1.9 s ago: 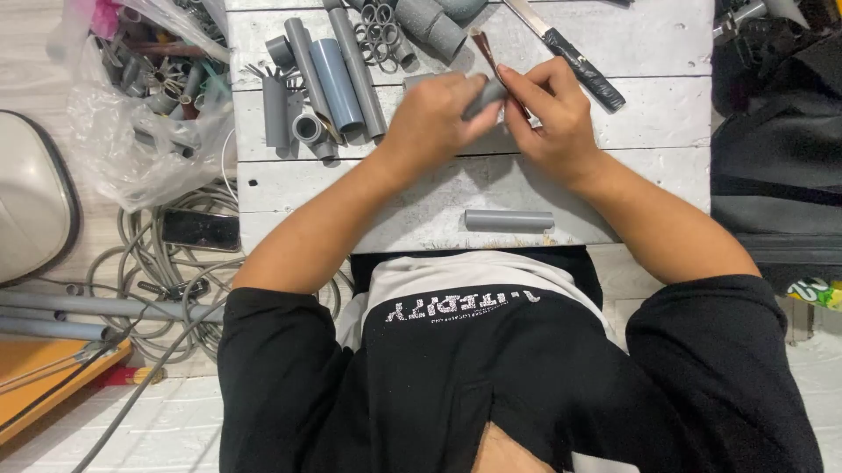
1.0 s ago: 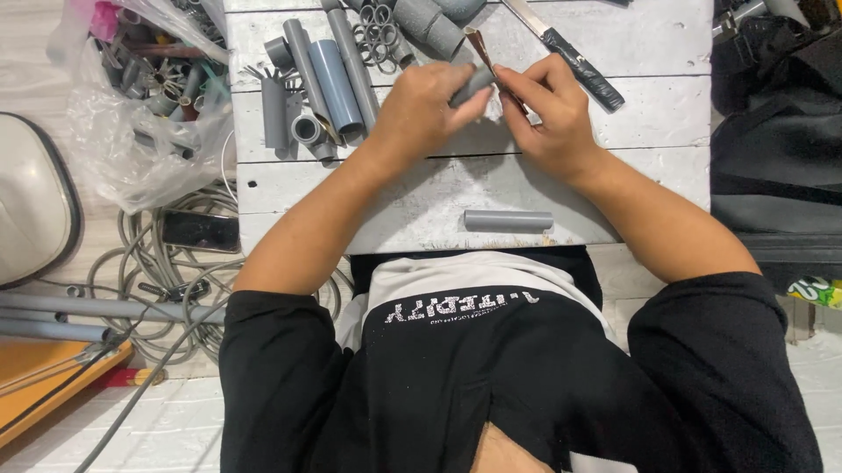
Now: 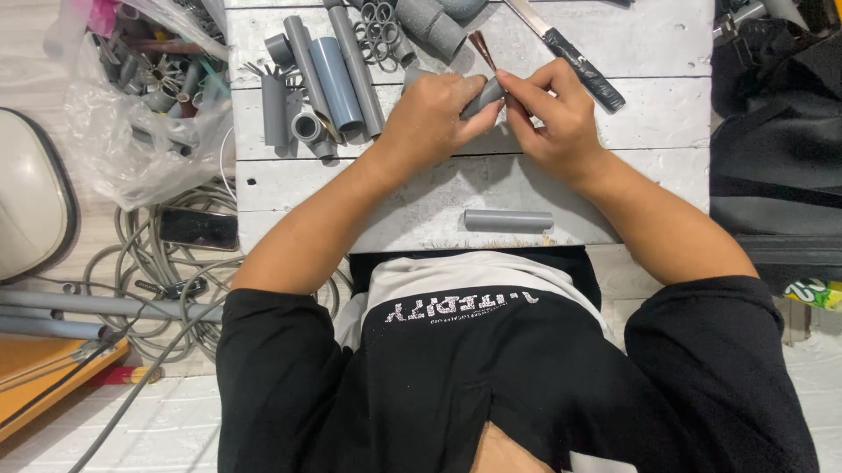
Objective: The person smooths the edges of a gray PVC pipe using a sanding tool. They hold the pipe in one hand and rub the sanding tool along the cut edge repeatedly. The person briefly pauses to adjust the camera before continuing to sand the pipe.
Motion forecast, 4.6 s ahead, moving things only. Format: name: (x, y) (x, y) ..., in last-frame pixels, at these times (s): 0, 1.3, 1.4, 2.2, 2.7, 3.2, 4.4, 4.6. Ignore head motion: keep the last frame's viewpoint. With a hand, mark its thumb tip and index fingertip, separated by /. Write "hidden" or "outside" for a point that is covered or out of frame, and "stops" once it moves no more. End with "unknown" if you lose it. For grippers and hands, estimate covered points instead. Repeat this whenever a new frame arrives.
short gray PVC pipe: (482, 97) (476, 88) (479, 91) (478, 85) (467, 62) (474, 73) (479, 84) (481, 87)
folded brown sandpaper: (497, 74) (495, 71) (497, 71) (497, 70) (554, 28) (546, 37) (502, 63) (506, 66)
left hand: (496, 105)/(471, 105) (485, 96)/(467, 83) (489, 100)/(471, 86) (485, 94)/(473, 74) (481, 73)/(469, 45) (488, 84)/(477, 57) (492, 93)/(478, 70) (492, 96)/(481, 69)
right hand: (512, 93)/(503, 71) (507, 95)/(499, 69) (509, 96)/(501, 69) (509, 94)/(500, 68) (581, 49)/(585, 11) (578, 57)/(569, 29) (521, 92)/(512, 76) (526, 93)/(518, 79)

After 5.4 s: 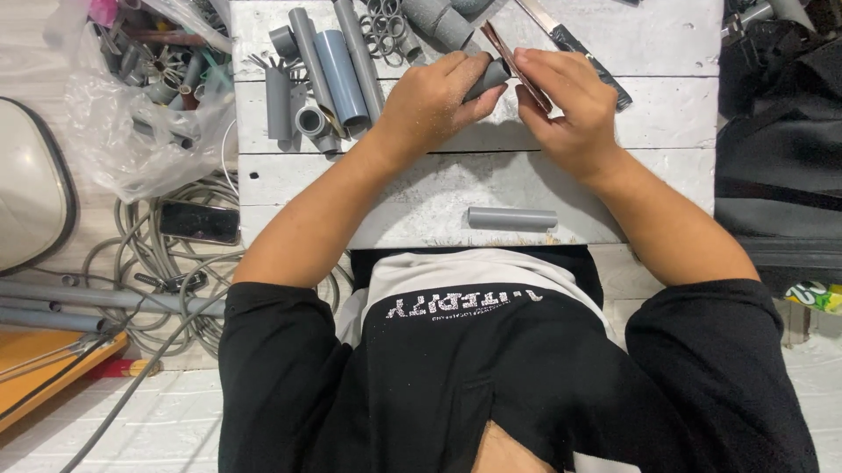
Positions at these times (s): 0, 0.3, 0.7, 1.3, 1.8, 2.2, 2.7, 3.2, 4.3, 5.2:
short gray PVC pipe: (485, 79) (477, 73) (475, 68) (481, 79) (480, 81) (488, 92) (475, 71) (483, 84) (494, 95) (483, 81)
left hand: (498, 90)/(482, 69) (490, 81)/(478, 57) (488, 74)/(469, 69) (494, 87)/(476, 77) (491, 88)/(470, 77) (499, 99)/(476, 90) (489, 73)/(477, 67) (494, 88)/(473, 82) (503, 107)/(479, 91) (493, 88)/(470, 79)
right hand: (524, 84)/(520, 60) (523, 83)/(516, 69) (520, 86)/(513, 69) (519, 86)/(510, 69) (515, 90)/(507, 73) (520, 87)/(508, 68) stops

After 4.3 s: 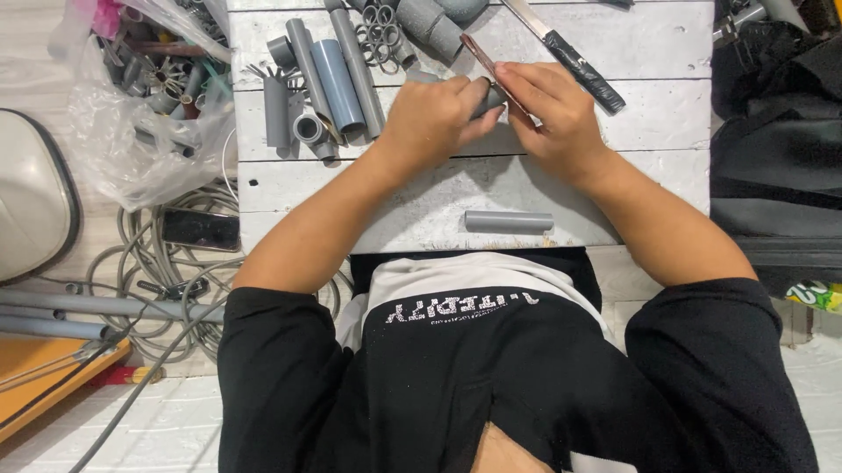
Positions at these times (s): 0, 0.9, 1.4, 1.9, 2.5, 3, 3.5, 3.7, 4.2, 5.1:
short gray PVC pipe: (488, 100) (477, 86) (475, 88) (474, 87) (474, 87) (474, 88) (475, 87) (475, 87) (471, 82) (469, 79)
left hand: (497, 111)/(473, 96) (487, 93)/(464, 84) (486, 94)/(459, 90) (486, 93)/(461, 90) (485, 94)/(464, 88) (487, 95)/(463, 90) (487, 94)/(462, 90) (487, 94)/(462, 90) (484, 91)/(458, 84) (481, 83)/(461, 77)

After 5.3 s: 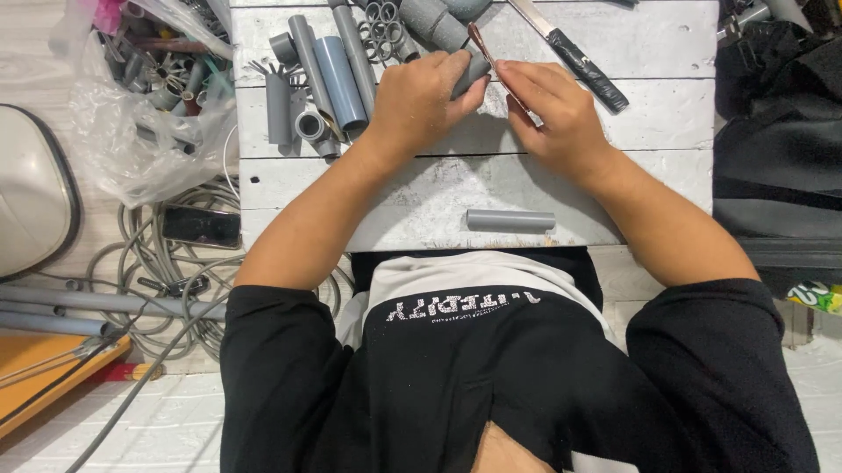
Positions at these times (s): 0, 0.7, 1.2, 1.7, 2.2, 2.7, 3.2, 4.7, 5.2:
short gray PVC pipe: (470, 74) (480, 87) (479, 86) (470, 75) (468, 71) (471, 75) (482, 93) (479, 86) (479, 86)
left hand: (481, 78)/(457, 77) (490, 94)/(464, 89) (488, 93)/(464, 89) (482, 80)/(456, 82) (479, 77)/(455, 78) (481, 80)/(465, 73) (492, 101)/(471, 95) (489, 94)/(466, 87) (489, 94)/(466, 87)

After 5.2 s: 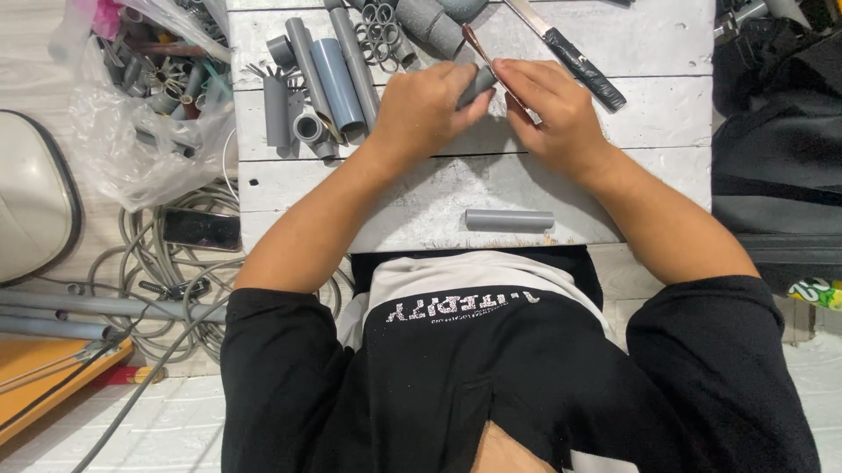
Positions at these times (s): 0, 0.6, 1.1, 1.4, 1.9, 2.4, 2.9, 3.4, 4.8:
short gray PVC pipe: (476, 85) (468, 72) (467, 73) (481, 93) (480, 91) (453, 61) (453, 59) (467, 77) (451, 59)
left hand: (486, 94)/(464, 86) (480, 77)/(461, 71) (480, 78)/(463, 74) (491, 103)/(465, 93) (492, 98)/(468, 90) (465, 65)/(440, 67) (465, 61)/(439, 66) (481, 85)/(454, 84) (468, 58)/(442, 73)

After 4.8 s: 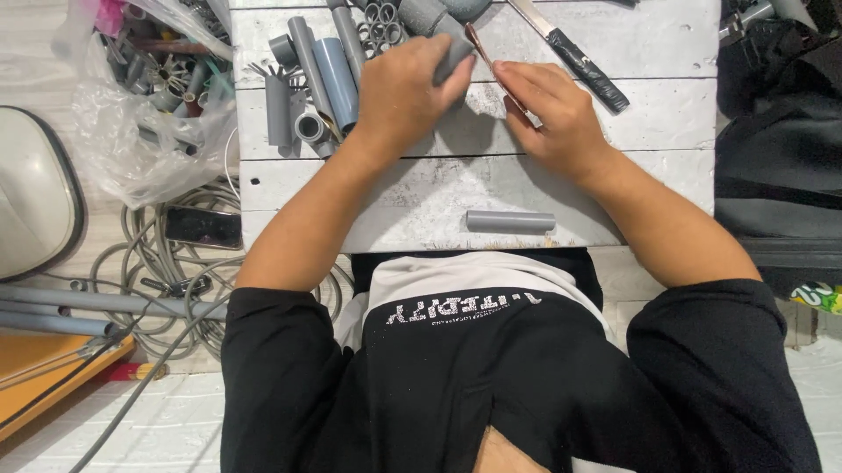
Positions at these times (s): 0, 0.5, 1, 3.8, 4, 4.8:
short gray PVC pipe: (451, 59) (458, 65) (469, 75) (413, 160) (413, 160) (461, 141)
folded brown sandpaper: (495, 68) (494, 69) (495, 67) (539, 48) (520, 40) (539, 21)
left hand: (468, 58)/(442, 73) (471, 70)/(453, 62) (485, 80)/(475, 61) unknown
right hand: (512, 94)/(496, 70) (511, 96)/(495, 69) (511, 95)/(499, 66) (556, 58)/(535, 31) (541, 50)/(521, 28) (568, 40)/(549, 16)

